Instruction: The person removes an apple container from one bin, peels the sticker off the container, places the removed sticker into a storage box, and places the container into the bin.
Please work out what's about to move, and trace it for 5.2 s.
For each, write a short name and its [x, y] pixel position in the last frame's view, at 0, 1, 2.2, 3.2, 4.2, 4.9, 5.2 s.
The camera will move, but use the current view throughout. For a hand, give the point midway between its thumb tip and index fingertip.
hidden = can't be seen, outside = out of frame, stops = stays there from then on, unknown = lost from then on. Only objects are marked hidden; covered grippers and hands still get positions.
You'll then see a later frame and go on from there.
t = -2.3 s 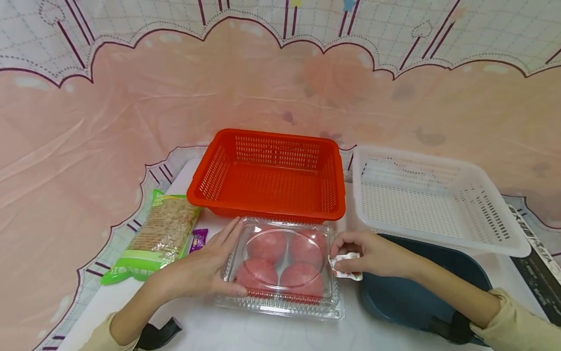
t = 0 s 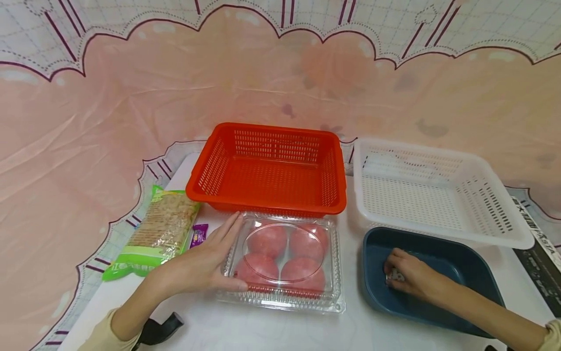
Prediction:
right hand: [379, 279] [381, 279] [390, 282] [396, 285] [404, 286] [411, 288] [413, 286]

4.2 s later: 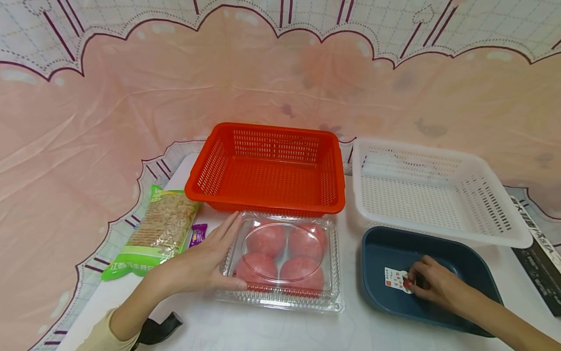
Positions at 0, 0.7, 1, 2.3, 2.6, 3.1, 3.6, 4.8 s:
right hand: [403, 285] [410, 287] [412, 286] [410, 279] [382, 255] [309, 252] [309, 264] [308, 264]

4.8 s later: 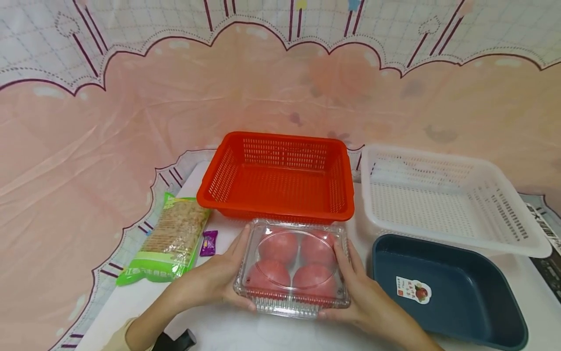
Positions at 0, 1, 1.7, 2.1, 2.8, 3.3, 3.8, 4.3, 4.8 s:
clear plastic container of apples: [293, 267] [302, 270] [315, 254] [311, 244] [309, 238] [311, 238] [308, 238] [308, 237] [315, 234]
left hand: [250, 261] [253, 265] [258, 260] [251, 255] [251, 249] [252, 253] [250, 256] [253, 256] [260, 252]
right hand: [318, 270] [337, 266] [366, 250] [363, 258] [359, 253] [359, 257] [355, 261] [356, 263] [366, 261]

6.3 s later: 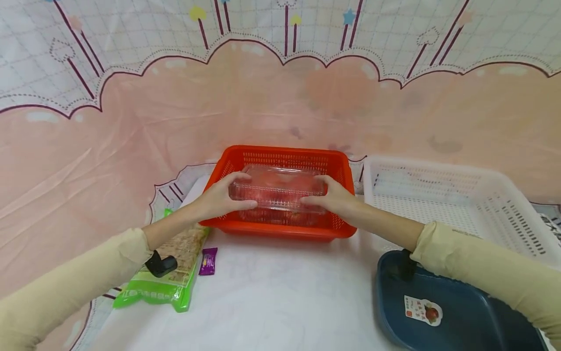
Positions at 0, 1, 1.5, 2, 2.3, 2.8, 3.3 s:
left hand: [248, 190] [249, 197] [250, 197] [249, 196] [245, 193] [257, 228] [277, 265]
right hand: [303, 188] [301, 197] [301, 197] [301, 197] [303, 201] [312, 237] [325, 275]

